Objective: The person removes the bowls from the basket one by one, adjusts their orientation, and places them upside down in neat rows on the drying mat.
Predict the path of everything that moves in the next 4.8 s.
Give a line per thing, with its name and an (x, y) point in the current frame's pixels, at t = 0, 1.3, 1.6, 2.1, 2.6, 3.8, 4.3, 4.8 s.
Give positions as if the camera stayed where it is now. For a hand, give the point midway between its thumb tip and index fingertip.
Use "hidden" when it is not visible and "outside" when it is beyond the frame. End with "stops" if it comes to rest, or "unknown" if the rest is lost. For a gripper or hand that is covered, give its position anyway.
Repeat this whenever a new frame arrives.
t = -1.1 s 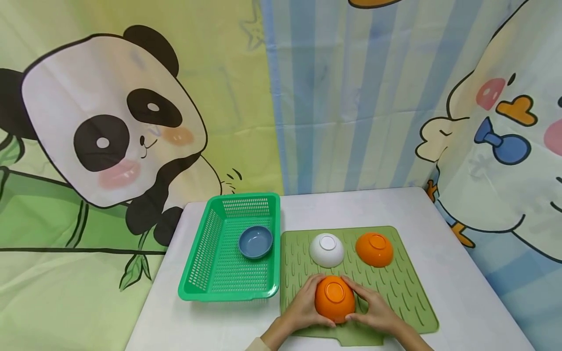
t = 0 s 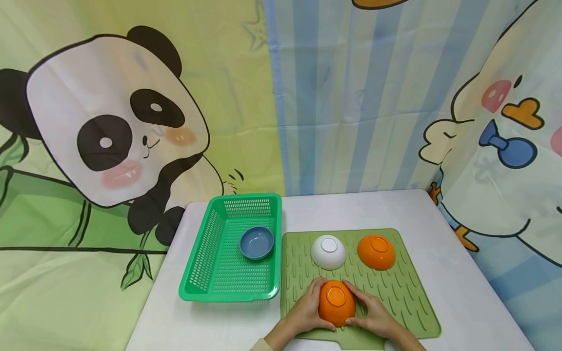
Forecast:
blue bowl: (256, 243) (256, 243) (256, 243) (258, 242) (258, 242) (254, 243) (263, 225) (297, 228)
left hand: (332, 306) (255, 217) (258, 228) (260, 237) (260, 240) (256, 241) (262, 226) (289, 227)

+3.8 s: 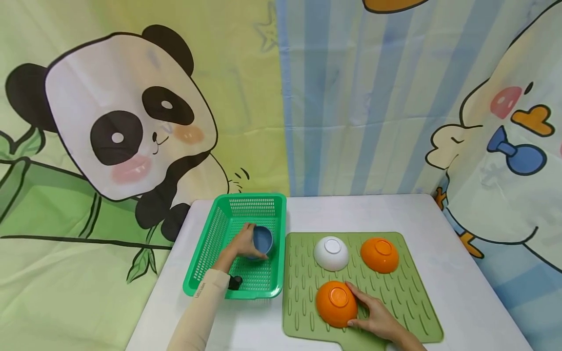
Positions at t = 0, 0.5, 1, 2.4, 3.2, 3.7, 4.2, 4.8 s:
blue bowl: (258, 242) (267, 224) (302, 227) (316, 246) (318, 259) (318, 256) (317, 252) (324, 257)
left hand: (259, 240) (266, 226) (293, 227) (302, 245) (312, 259) (312, 258) (310, 255) (318, 260)
right hand: (346, 305) (342, 260) (310, 243) (328, 245) (330, 246) (328, 238) (328, 248) (333, 257)

